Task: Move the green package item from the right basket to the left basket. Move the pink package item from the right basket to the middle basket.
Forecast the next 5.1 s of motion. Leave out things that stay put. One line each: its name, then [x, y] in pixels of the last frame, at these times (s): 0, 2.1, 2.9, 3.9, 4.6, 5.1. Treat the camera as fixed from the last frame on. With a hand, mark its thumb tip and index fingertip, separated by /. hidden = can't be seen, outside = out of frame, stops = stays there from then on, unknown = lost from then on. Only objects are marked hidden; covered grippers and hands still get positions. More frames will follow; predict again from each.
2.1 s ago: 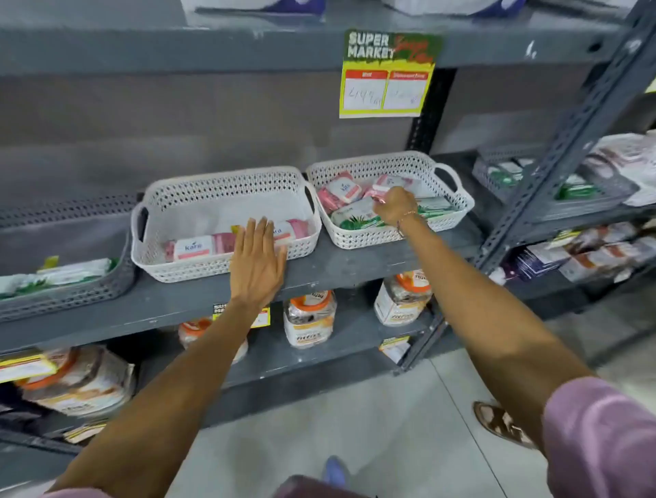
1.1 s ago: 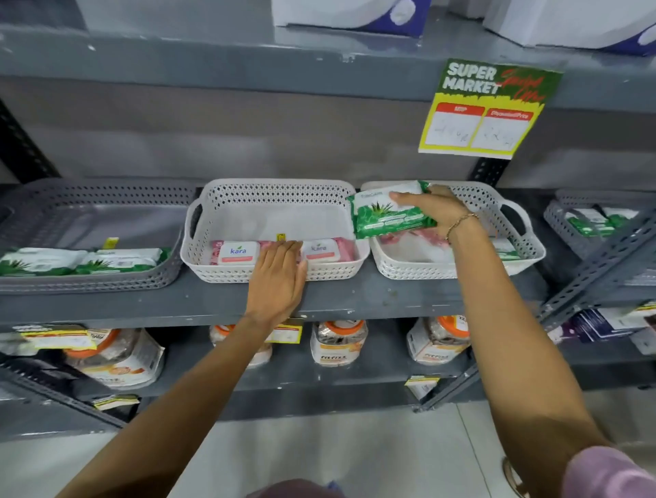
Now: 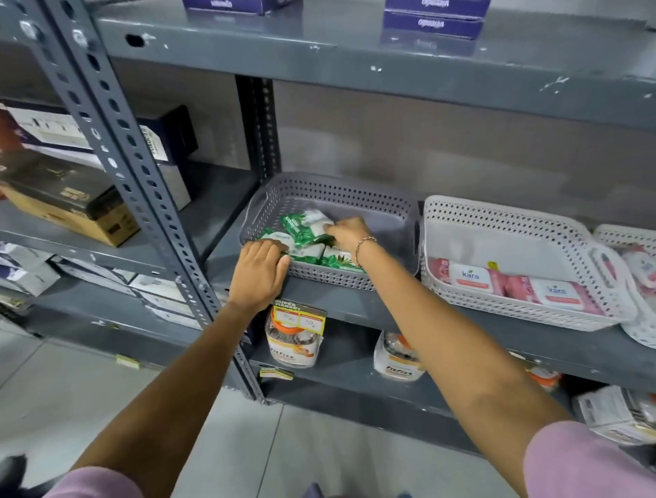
green wipes pack: hidden outside [489, 252] [372, 239] stops
pink Kara wipes pack: [641, 273] [641, 273] [641, 273] [641, 273] [643, 271] [621, 258]
left hand: [285, 253]/[278, 258] [618, 324]/[592, 314] [411, 273]/[389, 260] [384, 261]/[378, 253] [535, 308]/[513, 295] [514, 303]/[494, 290]
right hand: [326, 228]/[328, 237] outside [512, 243]/[506, 249] [452, 240]/[440, 240] outside/[649, 289] [651, 262]/[650, 269]

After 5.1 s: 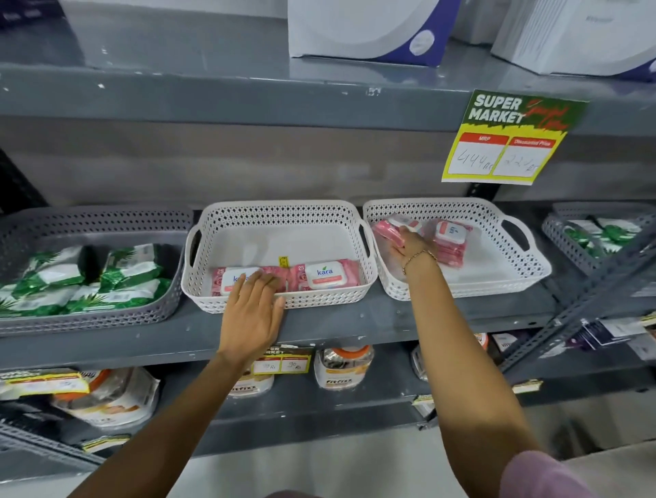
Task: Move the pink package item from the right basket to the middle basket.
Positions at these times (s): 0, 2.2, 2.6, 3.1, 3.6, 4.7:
pink Kara wipes pack: [397, 230] [257, 245] [257, 245] [257, 245] [255, 240] [258, 247]
pink Kara wipes pack: [450, 241] [462, 242] [370, 215] [332, 242] [339, 242] [340, 237]
left hand: [281, 296]/[275, 286] [354, 290]/[346, 281] [300, 296]/[291, 284] [263, 300]/[258, 283] [251, 243]/[252, 249] [324, 208]/[316, 215]
right hand: [402, 230]/[410, 235] [461, 237]/[472, 249] [380, 209]/[383, 214] [337, 240]/[349, 245] [281, 220]/[275, 234] [333, 245]/[324, 244]

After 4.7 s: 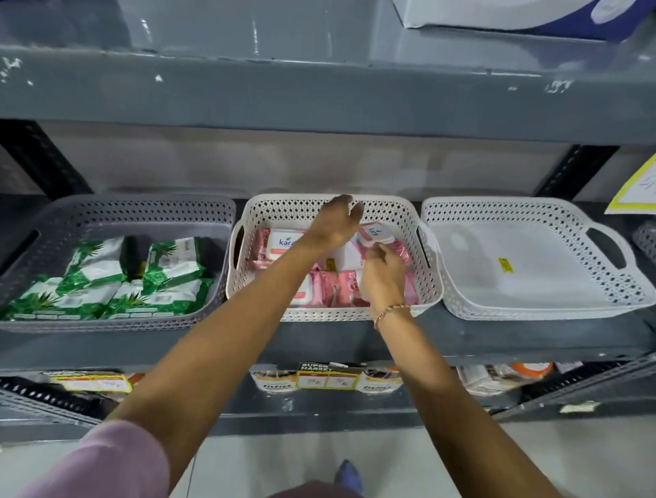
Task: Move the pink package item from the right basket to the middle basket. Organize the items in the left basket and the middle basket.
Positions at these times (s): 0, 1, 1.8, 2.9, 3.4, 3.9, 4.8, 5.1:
green wipes pack: [172, 262] [172, 262] hidden [163, 256] [180, 248] [171, 256] stops
pink Kara wipes pack: [379, 240] [366, 246] stops
left hand: [362, 206]/[351, 211] [350, 230]/[350, 257] [81, 218]/[102, 228] [129, 231]/[136, 241] [154, 247]/[154, 267] [93, 253]/[98, 230] [150, 225]/[157, 200] [279, 253]/[277, 219]
right hand: [372, 251]/[361, 249] [393, 236]/[387, 252] [123, 272]/[110, 278] [114, 265]/[153, 247] [172, 240]/[178, 255] [143, 256]/[165, 230] [229, 229]/[229, 218] [334, 243]/[341, 217]

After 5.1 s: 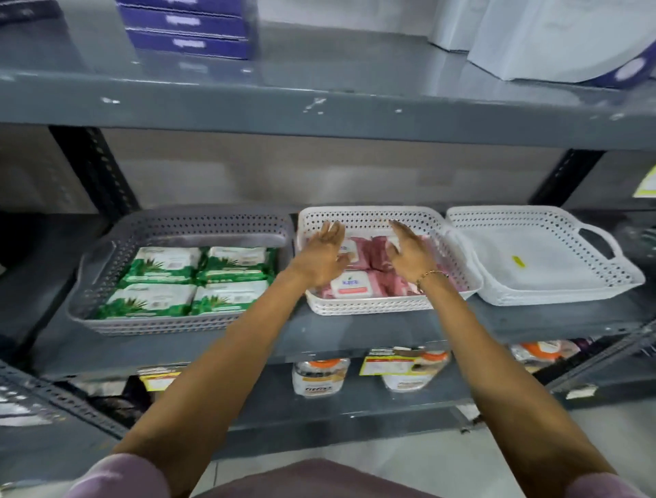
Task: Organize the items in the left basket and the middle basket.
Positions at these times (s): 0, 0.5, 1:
left hand: [347, 253]/[339, 226] [368, 264]/[347, 242] [368, 261]/[348, 239]
right hand: [389, 245]/[391, 223] [394, 264]/[395, 241] [397, 260]/[398, 238]

